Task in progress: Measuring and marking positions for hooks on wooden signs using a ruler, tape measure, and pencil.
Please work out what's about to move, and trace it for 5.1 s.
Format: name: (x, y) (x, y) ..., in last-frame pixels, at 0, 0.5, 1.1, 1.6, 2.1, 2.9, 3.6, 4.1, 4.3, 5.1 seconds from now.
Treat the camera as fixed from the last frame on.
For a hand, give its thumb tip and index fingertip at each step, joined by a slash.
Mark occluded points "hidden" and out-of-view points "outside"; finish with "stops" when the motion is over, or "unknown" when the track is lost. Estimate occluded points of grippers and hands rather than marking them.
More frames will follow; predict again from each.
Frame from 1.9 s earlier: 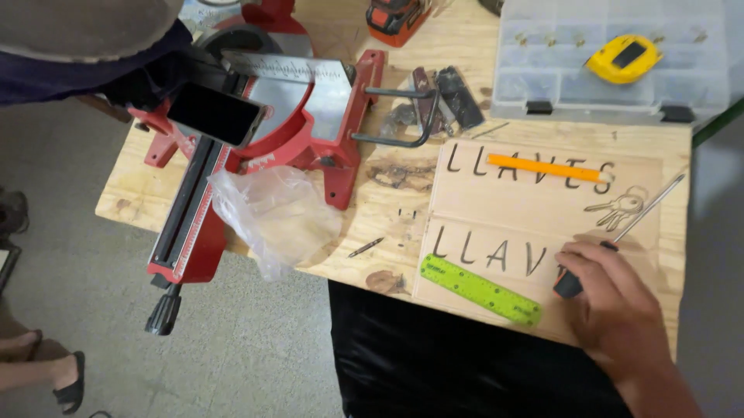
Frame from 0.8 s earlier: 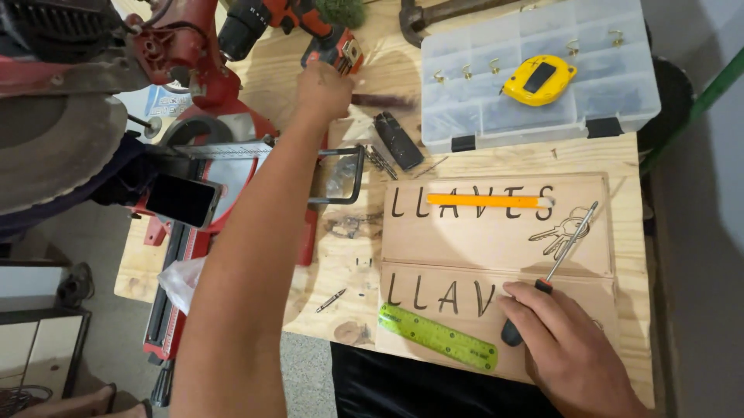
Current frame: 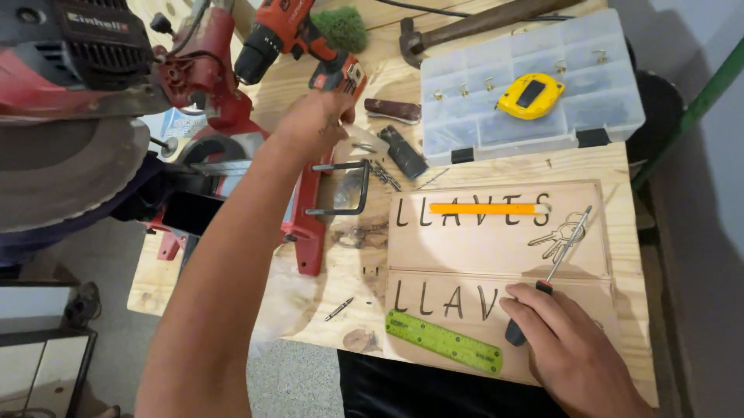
black and orange screwdriver: (548, 281) (552, 281) (537, 285) (476, 257) (455, 249) (603, 259) (539, 255) (503, 252) (504, 254) (518, 262)
orange carpenter pencil: (489, 209) (489, 209) (489, 209) (489, 209) (489, 209) (489, 209) (435, 248) (422, 270) (424, 272) (428, 273)
translucent white stick: (364, 137) (378, 99) (450, 355) (401, 269) (403, 270) (390, 149) (372, 152) stops
left hand: (340, 134)/(344, 124) (357, 116)/(354, 102) (427, 374)/(415, 342) (374, 266)/(379, 255) (375, 258)/(379, 244) (347, 154)/(361, 150) (393, 248)/(395, 246) (374, 262)/(374, 249) (371, 262)/(372, 254) (371, 252)/(371, 246)
right hand: (539, 327)/(507, 304) (545, 325)/(510, 302) (483, 367)/(472, 325) (451, 289)/(433, 280) (441, 275)/(417, 263) (547, 278)/(539, 274) (541, 278)/(576, 348) (472, 283)/(457, 269) (473, 287)/(461, 270) (484, 291)/(470, 276)

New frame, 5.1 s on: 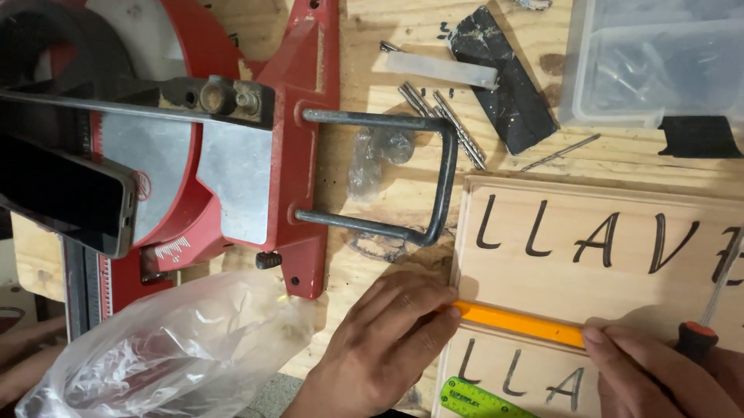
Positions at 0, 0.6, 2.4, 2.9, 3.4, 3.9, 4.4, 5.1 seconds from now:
black and orange screwdriver: (699, 331) (684, 332) hidden (591, 385) (495, 382) (485, 367) (485, 355) (646, 367)
orange carpenter pencil: (523, 324) (530, 332) (546, 322) (521, 332) (496, 326) (502, 330) (521, 336) (527, 330)
left hand: (448, 328)/(450, 318) (452, 340)/(466, 316) (463, 318)/(457, 315) (440, 331)/(441, 326) (439, 325)/(438, 322) (441, 341)/(439, 331) (440, 338)/(442, 328) (448, 332)/(445, 322)
right hand: (604, 348)/(590, 328) (608, 364)/(595, 343) unknown

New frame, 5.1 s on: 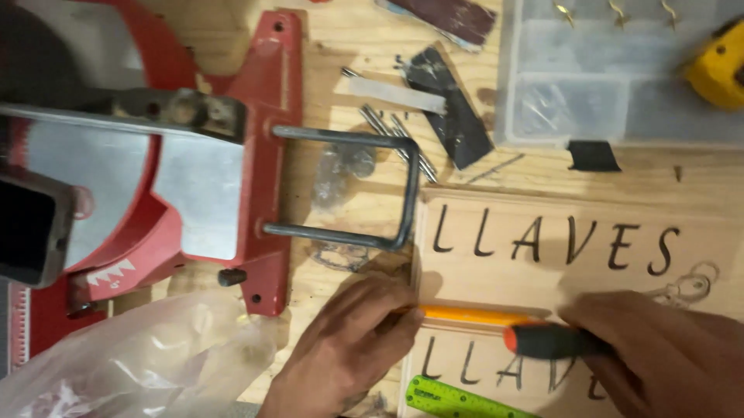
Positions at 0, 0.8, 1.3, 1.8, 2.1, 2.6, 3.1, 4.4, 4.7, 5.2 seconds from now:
black and orange screwdriver: (570, 341) outside (649, 381) outside (606, 395) hidden hidden (582, 386) (572, 357) (576, 336)
orange carpenter pencil: (482, 316) (556, 394) (576, 314) (581, 382) (567, 378) (573, 381) (574, 386) (596, 407) (581, 389) (584, 379)
green plastic ruler: (467, 403) (467, 403) outside (532, 333) (512, 325) (506, 328) (509, 330) (510, 294) (490, 280) (499, 270)
left hand: (416, 325)/(414, 316) outside outside outside/(538, 380) (519, 362)/(517, 358) (520, 365)/(508, 354) (515, 364)/(506, 356) (431, 337)/(481, 318) (402, 303)/(428, 260) (421, 293)/(426, 260)
right hand: (595, 348)/(567, 312) outside/(627, 394) (677, 376)/(658, 339) (646, 406)/(622, 355) (605, 405)/(579, 330) (616, 401)/(575, 341) (604, 396)/(577, 325) (605, 335)/(558, 316) (627, 339)/(554, 304) (631, 327)/(562, 291)

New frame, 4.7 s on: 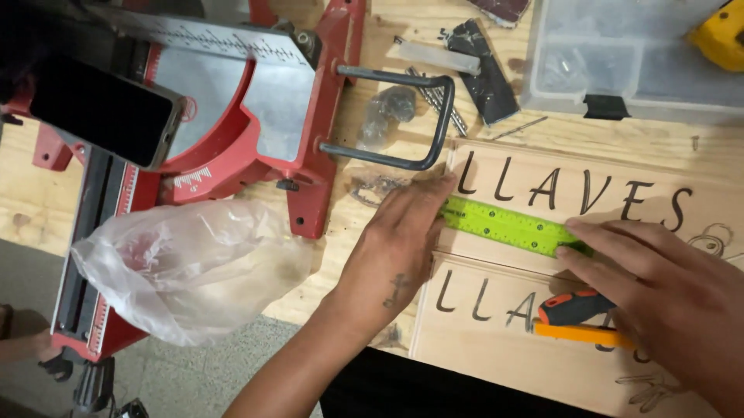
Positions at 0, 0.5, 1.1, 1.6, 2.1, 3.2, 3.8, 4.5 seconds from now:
black and orange screwdriver: (581, 305) (587, 291) (617, 299) (549, 305) (530, 302) stops
orange carpenter pencil: (588, 334) (593, 331) (612, 337) (575, 334) (558, 325) (550, 314) (550, 312) (552, 305)
green plastic ruler: (508, 228) (518, 223) (514, 221) (454, 219) (438, 217) (445, 216) stops
left hand: (427, 225)/(453, 179) (444, 221)/(452, 189) (439, 217)/(460, 190) (429, 233)/(452, 215) (413, 231)/(435, 212) (436, 227)/(434, 221) (433, 223)/(437, 218) (434, 223)/(438, 216)
right hand: (637, 295)/(566, 251) (642, 286)/(576, 246) (673, 276)/(589, 241) (572, 270)/(515, 239) (523, 300)/(496, 235) (517, 291)/(504, 231) (529, 284)/(505, 234) (538, 272)/(505, 231)

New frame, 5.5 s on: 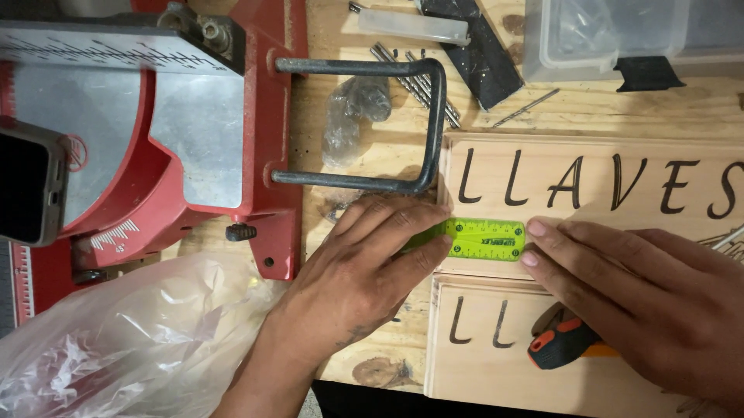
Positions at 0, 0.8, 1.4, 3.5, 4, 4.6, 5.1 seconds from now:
black and orange screwdriver: (567, 343) (565, 341) (572, 338) hidden hidden outside (648, 404)
orange carpenter pencil: (601, 351) (600, 351) (606, 352) hidden hidden outside outside
green plastic ruler: (451, 237) (453, 236) (454, 237) hidden hidden (447, 265) (447, 265)
right hand: (565, 292)/(527, 249) (568, 302)/(527, 251) (554, 317)/(538, 249) unknown

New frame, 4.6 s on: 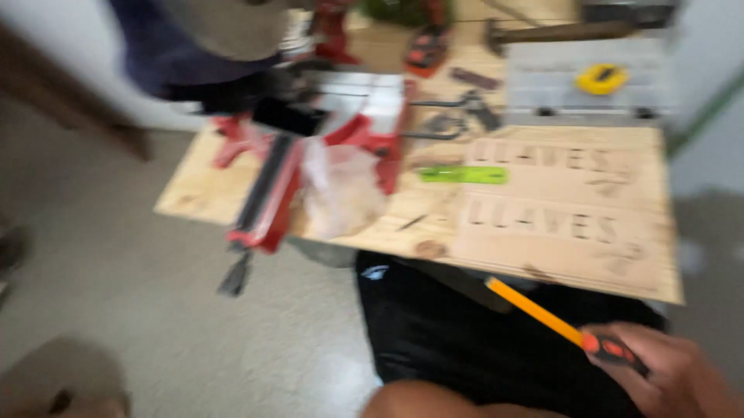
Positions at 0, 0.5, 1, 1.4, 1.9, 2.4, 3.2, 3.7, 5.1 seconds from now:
black and orange screwdriver: (618, 352) (579, 261) (582, 272) (561, 243) (560, 236) (558, 225) (554, 217) (553, 208) (553, 241)
orange carpenter pencil: (544, 317) (518, 233) (524, 235) (511, 210) (510, 194) (514, 191) (509, 190) (509, 187) (509, 231)
left hand: (725, 301)/(717, 307) (514, 224)/(509, 224) (508, 200)/(504, 201) (503, 195)/(497, 191) (475, 165)/(475, 172) (479, 171)/(479, 175) (474, 180)/(472, 177) (474, 182)/(473, 181) (508, 258)/(517, 244)
right hand: (593, 355)/(588, 341) (588, 269)/(563, 264) (595, 278)/(571, 257) (578, 240)/(555, 219) (580, 228)/(556, 214) (581, 214)/(555, 206) (569, 212)/(551, 197) (567, 200)/(551, 194) (556, 244)/(552, 218)

